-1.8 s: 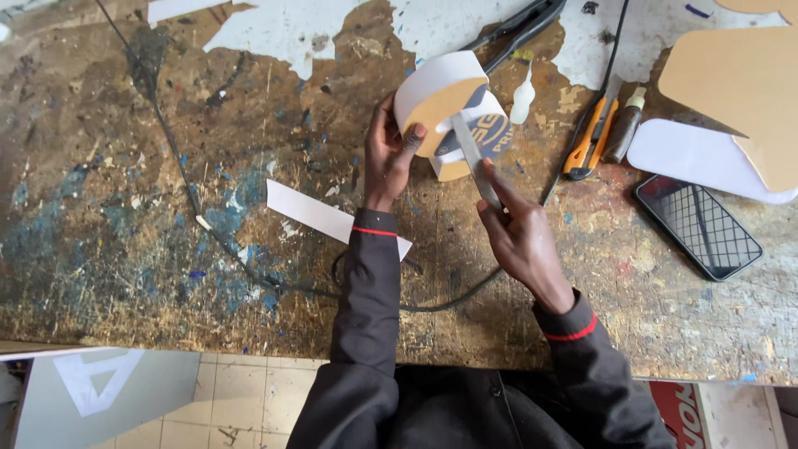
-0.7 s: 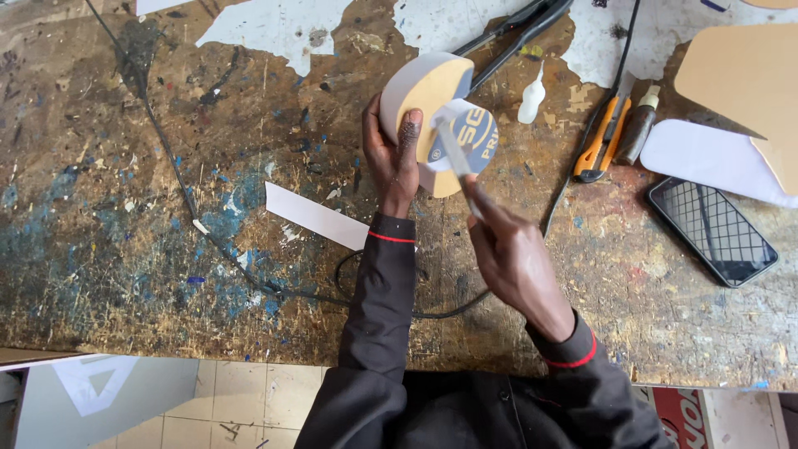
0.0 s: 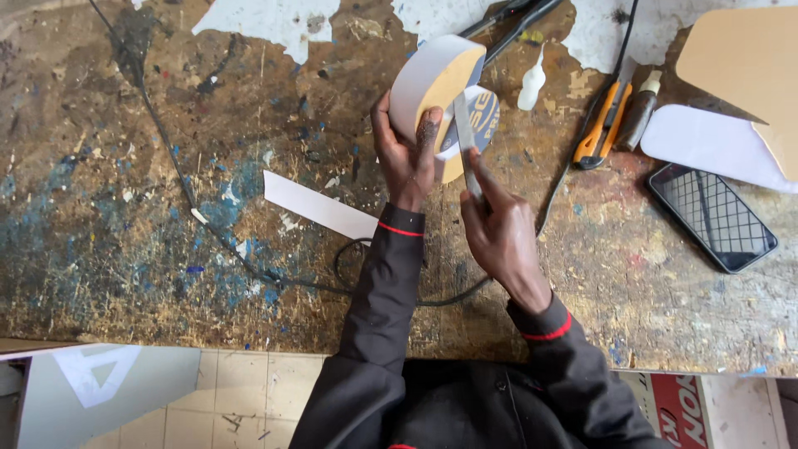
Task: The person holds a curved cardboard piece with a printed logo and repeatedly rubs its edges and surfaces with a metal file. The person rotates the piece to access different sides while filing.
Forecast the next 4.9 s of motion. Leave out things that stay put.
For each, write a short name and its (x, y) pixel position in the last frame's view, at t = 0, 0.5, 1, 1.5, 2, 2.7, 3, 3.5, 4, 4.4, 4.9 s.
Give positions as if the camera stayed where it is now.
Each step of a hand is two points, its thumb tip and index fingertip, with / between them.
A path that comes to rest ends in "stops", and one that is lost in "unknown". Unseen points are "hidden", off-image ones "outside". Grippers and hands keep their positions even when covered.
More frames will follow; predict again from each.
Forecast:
S-shaped cardboard piece with logo: (444, 106) (440, 104) (423, 114) (444, 120) (435, 126) (423, 122) (425, 121) (430, 123) (423, 124) (430, 119) (414, 116)
flat metal file: (468, 147) (469, 152) (452, 176) (461, 174) (464, 174) (450, 165) (457, 147) (469, 154) (486, 150) (472, 154) (446, 154)
left hand: (439, 113)/(399, 86) (436, 122)/(384, 77) (394, 110)/(361, 84) (433, 134)/(400, 91) (417, 127)/(392, 88) (398, 110)/(366, 88) (408, 114)/(373, 86) (405, 120)/(372, 90) (421, 135)/(373, 87) (440, 144)/(389, 94) (425, 144)/(376, 101)
right hand: (469, 196)/(470, 155) (477, 207)/(479, 161) (467, 230)/(467, 183) (462, 215)/(470, 171) (476, 226)/(480, 182) (464, 213)/(463, 176) (475, 196)/(473, 159) (478, 199)/(479, 165) (486, 197)/(494, 161) (471, 200)/(481, 165) (452, 199)/(456, 162)

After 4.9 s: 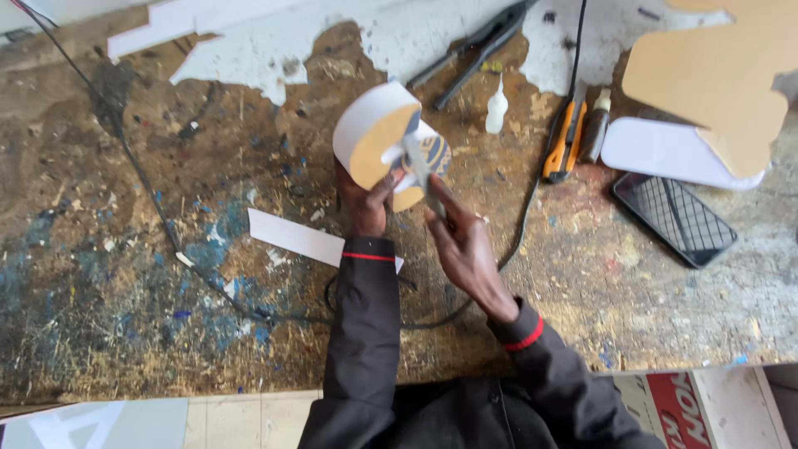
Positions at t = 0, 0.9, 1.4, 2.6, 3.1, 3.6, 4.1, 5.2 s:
S-shaped cardboard piece with logo: (389, 145) (399, 149) (417, 159) (444, 148) (429, 157) (428, 159) (433, 154) (426, 161)
flat metal file: (423, 177) (480, 125) (474, 121) (450, 154) (466, 141) (451, 127) (426, 167) (430, 197)
left hand: (402, 170)/(351, 133) (408, 176)/(367, 141) (398, 198)/(344, 116) (433, 183)/(421, 134) (422, 204)/(384, 128) (416, 200)/(399, 152) (417, 202)/(402, 156) (402, 178)/(383, 138)
right hand: (432, 219)/(433, 184) (477, 171)/(484, 141) (473, 191)/(480, 138) (462, 207)/(455, 171) (469, 196)/(471, 157) (462, 183)/(456, 145) (448, 214)/(431, 188) (472, 230)/(444, 207)

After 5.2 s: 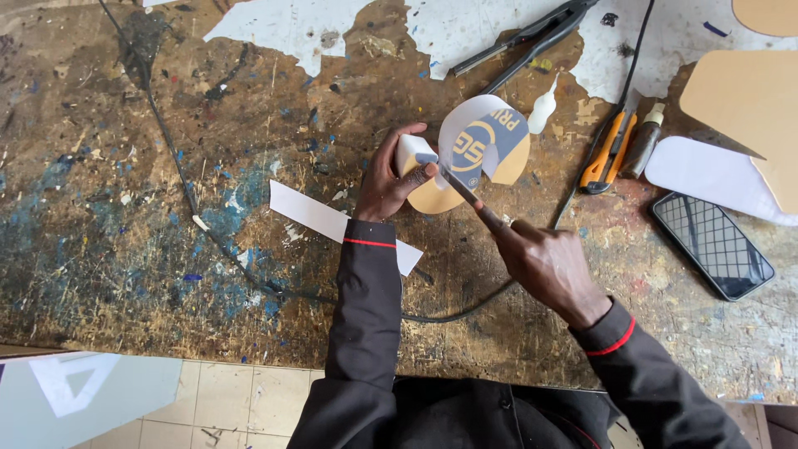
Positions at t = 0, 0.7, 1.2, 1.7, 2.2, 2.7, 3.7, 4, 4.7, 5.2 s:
S-shaped cardboard piece with logo: (464, 153) (461, 150) (490, 166) (505, 154) (469, 141) (464, 132) (437, 137) (428, 136) (453, 131) (441, 133)
flat metal file: (464, 192) (489, 155) (538, 144) (525, 167) (501, 116) (468, 147) (435, 140) (475, 80) (442, 114) (476, 84)
left hand: (437, 168)/(421, 124) (437, 176)/(419, 127) (476, 199)/(500, 109) (518, 179)/(519, 112) (478, 171)/(451, 120) (467, 158)/(434, 116) (441, 160)/(411, 103) (435, 159)/(398, 102) (448, 170)/(425, 105) (445, 163)/(416, 110)
right hand: (503, 232)/(477, 204) (494, 205)/(491, 160) (531, 190)/(546, 149) (520, 226)/(533, 183) (499, 184)/(506, 136) (468, 210)/(474, 166) (452, 205)/(441, 179) (471, 152)/(472, 93) (464, 180)/(452, 133) (473, 150)/(479, 96)

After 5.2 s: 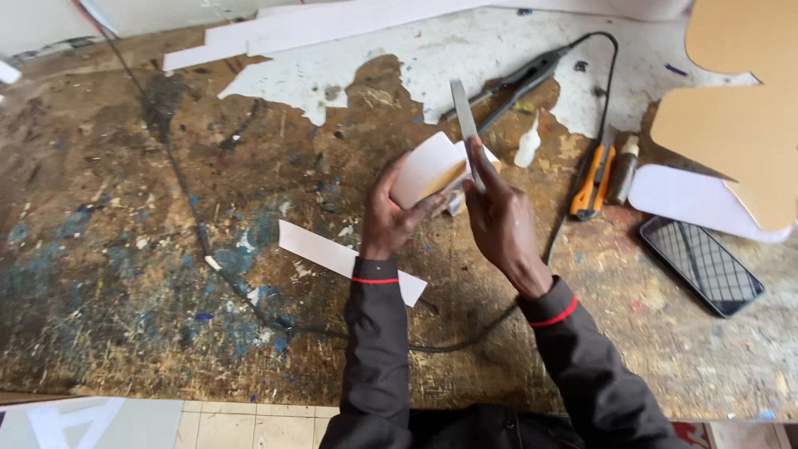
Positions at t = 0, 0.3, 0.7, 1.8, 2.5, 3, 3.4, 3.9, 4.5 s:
S-shaped cardboard piece with logo: (439, 172) (441, 166) (451, 179) (467, 174) (469, 172) (469, 172) (469, 175) (471, 170) (464, 168)
flat metal file: (468, 130) (442, 196) (473, 171) (453, 159) (461, 174) (446, 181) (451, 167) (451, 190) (449, 181)
left hand: (444, 199)/(416, 153) (437, 195)/(411, 148) (448, 210)/(426, 156) (452, 207)/(435, 164) (457, 208)/(437, 165) (455, 209)/(436, 169) (456, 209)/(439, 165) (443, 209)/(439, 164) (456, 200)/(433, 157)
right hand: (469, 187)/(471, 140) (458, 243)/(452, 204) (475, 223)/(477, 182) (456, 206)/(459, 171) (467, 226)/(466, 187) (458, 235)/(455, 194) (458, 228)/(457, 184) (455, 243)/(457, 201) (458, 244)/(459, 205)

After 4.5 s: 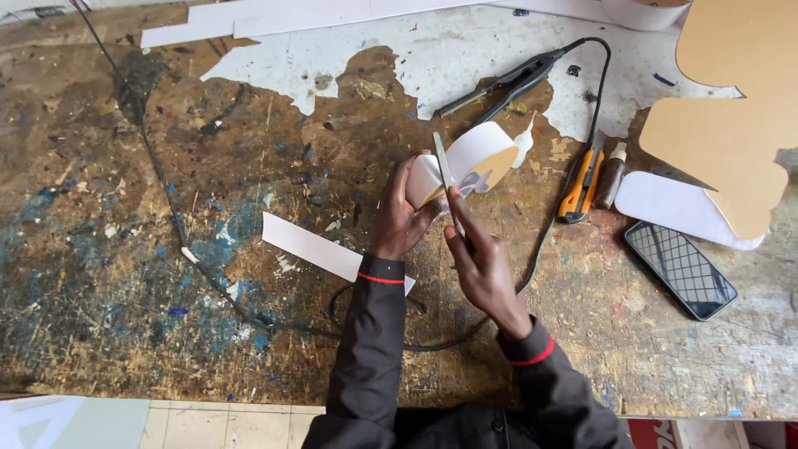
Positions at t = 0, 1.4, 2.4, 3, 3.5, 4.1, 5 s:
S-shaped cardboard piece with logo: (461, 167) (439, 147) (431, 138) (446, 142) (453, 146) (459, 151) (476, 159)
flat metal file: (446, 180) (438, 218) (427, 204) (439, 229) (445, 214) (447, 221) (457, 218)
left hand: (451, 199)/(430, 155) (407, 177)/(380, 144) (402, 176)/(370, 143) (411, 182)/(385, 144) (420, 185)/(391, 144) (422, 188)/(396, 145) (433, 193)/(412, 147)
right hand: (453, 244)/(455, 205) (438, 245)/(436, 209) (432, 267)/(435, 228) (441, 260)/(439, 218) (452, 261)/(449, 222) (459, 262)/(450, 223) (466, 244)/(459, 207)

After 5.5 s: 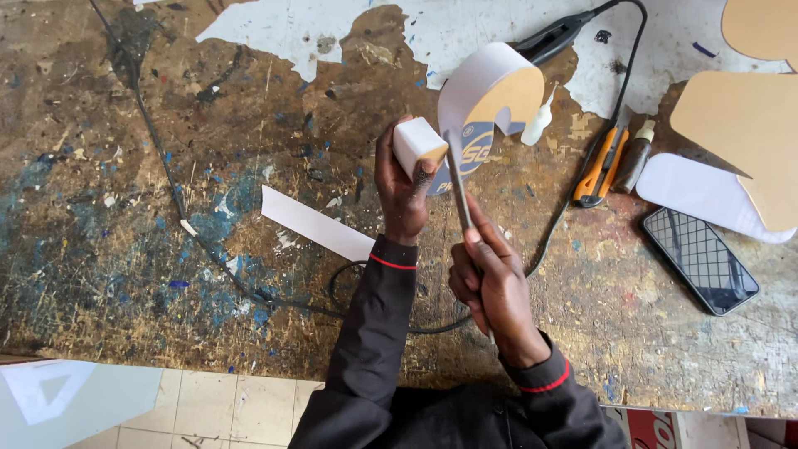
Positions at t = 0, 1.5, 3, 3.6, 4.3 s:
S-shaped cardboard piece with logo: (471, 121) (471, 110) (474, 112) (476, 116) (445, 182)
flat metal file: (460, 187) (449, 162) (454, 158) (449, 160) (447, 211)
left hand: (430, 163)/(401, 117) (424, 171)/(391, 121) (432, 182)/(401, 126) (427, 172)/(400, 120) (417, 148)/(401, 127)
right hand: (469, 235)/(465, 192) (465, 215)/(457, 168) (473, 210)/(466, 162) (466, 214)/(457, 165) (477, 260)/(455, 224)

